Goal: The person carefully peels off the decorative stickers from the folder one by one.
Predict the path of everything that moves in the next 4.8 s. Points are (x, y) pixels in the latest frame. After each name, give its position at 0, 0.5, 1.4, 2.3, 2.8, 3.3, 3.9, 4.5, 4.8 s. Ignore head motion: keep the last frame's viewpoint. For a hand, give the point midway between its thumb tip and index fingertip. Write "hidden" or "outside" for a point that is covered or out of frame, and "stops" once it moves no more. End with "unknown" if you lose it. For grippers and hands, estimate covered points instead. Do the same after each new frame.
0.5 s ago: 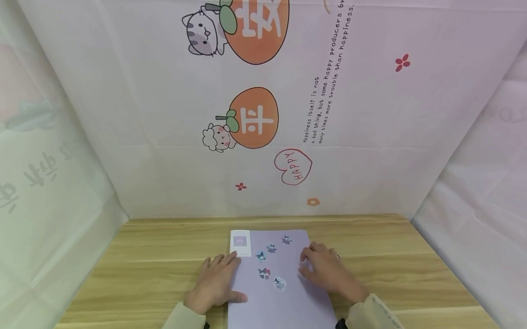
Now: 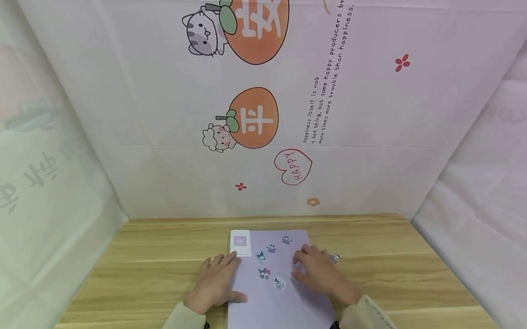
right hand: (298, 270) (287, 274) (269, 278) (265, 276) stops

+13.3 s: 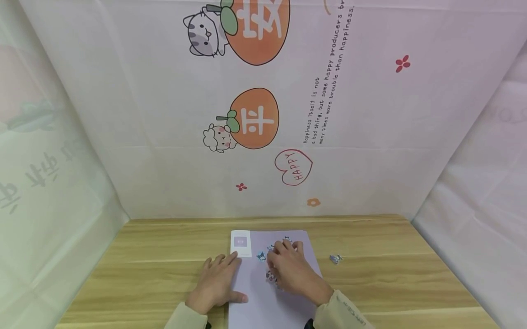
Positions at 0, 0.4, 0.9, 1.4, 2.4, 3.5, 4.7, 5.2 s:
pink and purple cartoon sticker: (271, 276) (274, 276) (278, 274) (287, 268) (312, 268) (338, 267) stops
right hand: (278, 273) (280, 271) (285, 269) (295, 264) (320, 265) (345, 268) (345, 267) (349, 265)

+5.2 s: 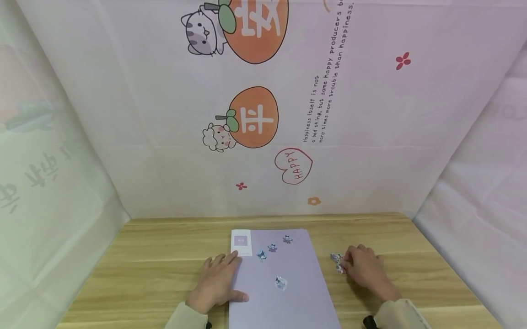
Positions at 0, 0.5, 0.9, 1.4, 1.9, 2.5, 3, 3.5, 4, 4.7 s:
right hand: (349, 264) (351, 261) (348, 259) (338, 263) (322, 270) (303, 277) (293, 282) (290, 282) stops

